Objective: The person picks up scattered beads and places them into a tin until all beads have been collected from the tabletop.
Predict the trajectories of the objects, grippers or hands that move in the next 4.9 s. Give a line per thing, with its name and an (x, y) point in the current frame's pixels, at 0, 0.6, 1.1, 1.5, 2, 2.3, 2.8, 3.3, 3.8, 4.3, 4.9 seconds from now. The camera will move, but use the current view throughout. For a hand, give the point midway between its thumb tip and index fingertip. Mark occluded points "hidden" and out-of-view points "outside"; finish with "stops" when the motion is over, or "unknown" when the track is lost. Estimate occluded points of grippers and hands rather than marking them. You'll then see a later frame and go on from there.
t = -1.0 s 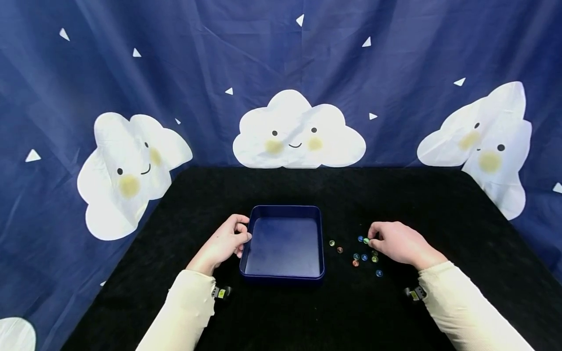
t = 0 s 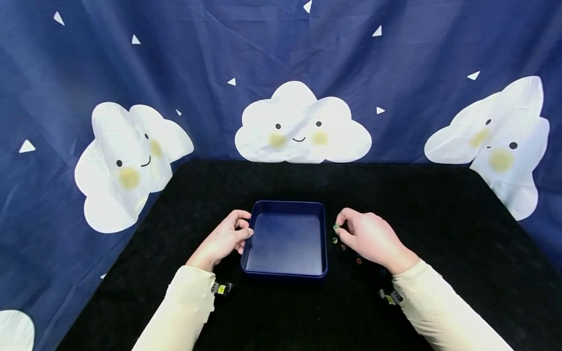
light green glass marble: (336, 228) (310, 231) (299, 216) stops
blue glass marble: hidden hidden hidden hidden hidden hidden (340, 231) (322, 230) (325, 231) (292, 224) (292, 224)
right hand: (338, 231) (310, 232) (311, 230) (338, 226) (355, 235) (359, 235) (338, 232) (317, 230) (311, 232) (314, 228) (330, 241)

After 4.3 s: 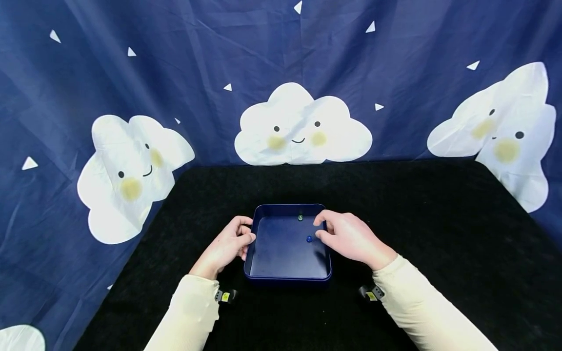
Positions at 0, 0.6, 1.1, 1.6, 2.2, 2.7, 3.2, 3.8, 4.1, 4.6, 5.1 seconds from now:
green glass marble: (338, 243) (338, 243) (338, 243) (338, 243) (327, 244) (274, 229) stops
right hand: (315, 230) (332, 242) (334, 269) (341, 250) (328, 247) (319, 243) (347, 241) (351, 250) (351, 250) (348, 249) (345, 247)

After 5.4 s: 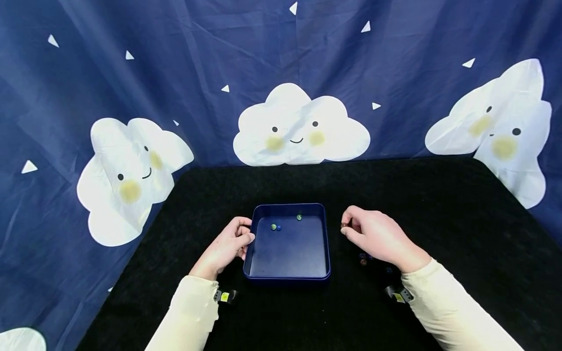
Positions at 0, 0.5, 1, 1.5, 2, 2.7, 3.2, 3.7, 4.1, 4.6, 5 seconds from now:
red glass marble: (343, 226) (274, 230) stops
brown glass marble: hidden hidden hidden hidden hidden hidden (332, 245) (309, 239) (305, 235) (274, 224) (274, 224)
right hand: (342, 231) (323, 230) (364, 243) (376, 254) (378, 256) (356, 244) (335, 253) (309, 246) (305, 240) (330, 235) (370, 238)

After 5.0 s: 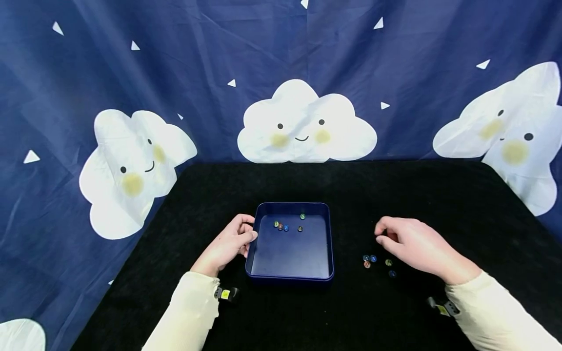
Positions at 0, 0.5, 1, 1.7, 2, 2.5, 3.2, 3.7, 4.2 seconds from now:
yellow-green glass marble: (388, 262) (388, 262) (385, 258) (380, 252) (375, 255) (360, 254) (314, 262) (282, 226) (282, 226)
right hand: (377, 240) (384, 258) (389, 261) (380, 255) (374, 259) (358, 259) (312, 268) (322, 261) (368, 257)

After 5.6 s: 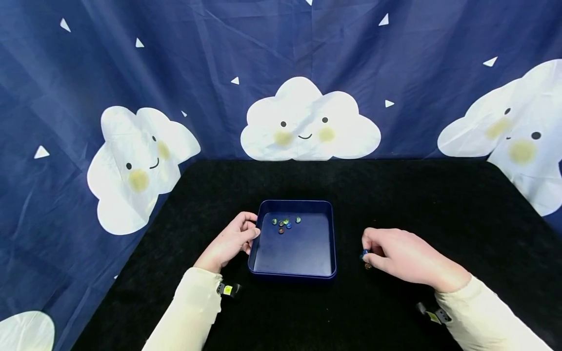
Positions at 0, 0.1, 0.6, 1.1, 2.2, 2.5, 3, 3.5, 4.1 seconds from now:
blue glass marble: (365, 253) (361, 251) (338, 251) (284, 228) stops
orange glass marble: (368, 266) hidden hidden hidden (356, 272) (357, 273) (349, 253) (330, 246) (303, 236)
right hand: (366, 258) (362, 255) (336, 252) (325, 251) (354, 277) (356, 277) (347, 255) (325, 246) (337, 244)

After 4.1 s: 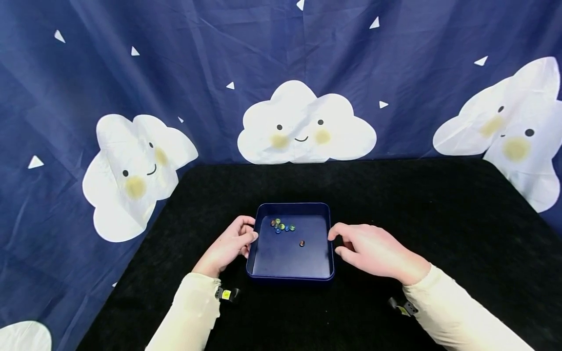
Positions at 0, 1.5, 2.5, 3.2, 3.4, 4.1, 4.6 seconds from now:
right hand: (334, 246) (353, 263) (334, 249) (317, 246) (322, 245) (348, 265) (341, 273)

